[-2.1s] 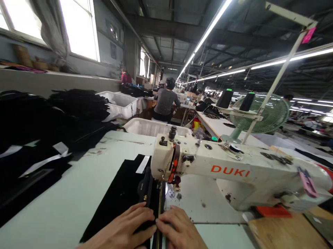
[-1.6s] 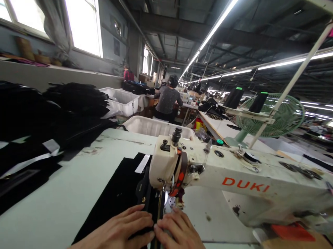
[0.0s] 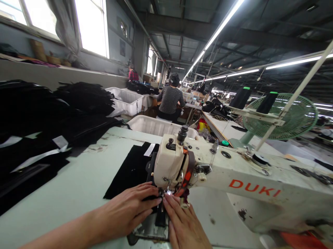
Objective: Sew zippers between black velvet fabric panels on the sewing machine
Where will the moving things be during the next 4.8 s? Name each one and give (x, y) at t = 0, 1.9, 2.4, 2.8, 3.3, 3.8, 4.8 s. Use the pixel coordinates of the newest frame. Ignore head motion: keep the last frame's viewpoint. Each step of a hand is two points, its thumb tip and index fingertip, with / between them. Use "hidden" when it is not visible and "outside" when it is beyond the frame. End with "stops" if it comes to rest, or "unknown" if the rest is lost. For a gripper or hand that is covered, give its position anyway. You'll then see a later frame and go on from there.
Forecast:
black velvet panel with leather trim and ring: (131, 169) hidden (200, 222) (200, 240) (197, 233) (201, 228) (201, 225)
black velvet panel: hidden (32, 163) (53, 179) (76, 196) (117, 225) (122, 218) (124, 211)
black zipper with gold teeth: (162, 197) hidden (158, 220) (156, 234) (157, 236) (161, 232) (161, 225)
left hand: (153, 211)/(165, 205) (83, 130)/(76, 132) unknown

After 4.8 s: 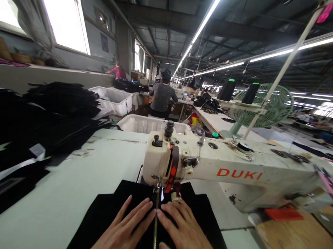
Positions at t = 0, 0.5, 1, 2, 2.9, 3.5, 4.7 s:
black velvet panel with leather trim and ring: (195, 214) (195, 214) (196, 206) (204, 244) outside outside outside
black velvet panel: (116, 214) (115, 214) (117, 207) outside outside outside outside
black zipper with gold teeth: (156, 221) (156, 221) (156, 218) (158, 238) (156, 245) (158, 244) outside
left hand: (147, 247)/(158, 212) (140, 235)/(161, 212) (149, 230)/(159, 201) outside outside outside outside
right hand: (165, 236)/(156, 213) (164, 236)/(155, 212) (168, 222)/(156, 200) outside outside outside outside

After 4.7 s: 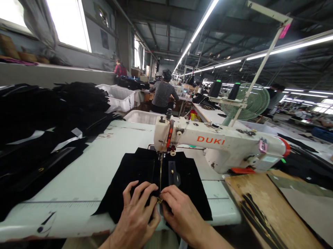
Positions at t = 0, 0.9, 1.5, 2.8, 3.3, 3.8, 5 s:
left hand: (155, 201)/(161, 201) (128, 214)/(154, 199) (134, 217)/(157, 207) (131, 223)/(157, 207) (134, 225)/(159, 206) (134, 221)/(158, 206) unknown
right hand: (165, 203)/(156, 201) (165, 215)/(158, 200) (163, 208)/(158, 205) (165, 212)/(158, 195) (167, 210)/(159, 198) (165, 207)/(158, 205) unknown

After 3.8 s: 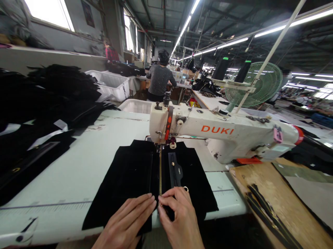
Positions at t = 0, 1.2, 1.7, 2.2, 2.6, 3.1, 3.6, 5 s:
black velvet panel with leather trim and ring: (188, 177) hidden hidden (183, 156) (183, 153) (185, 155) (184, 150) (184, 151)
black velvet panel: (127, 180) hidden hidden (131, 150) (133, 143) (133, 142) (134, 142) (132, 140)
black zipper with gold teeth: (160, 177) hidden hidden (158, 155) (158, 150) stops

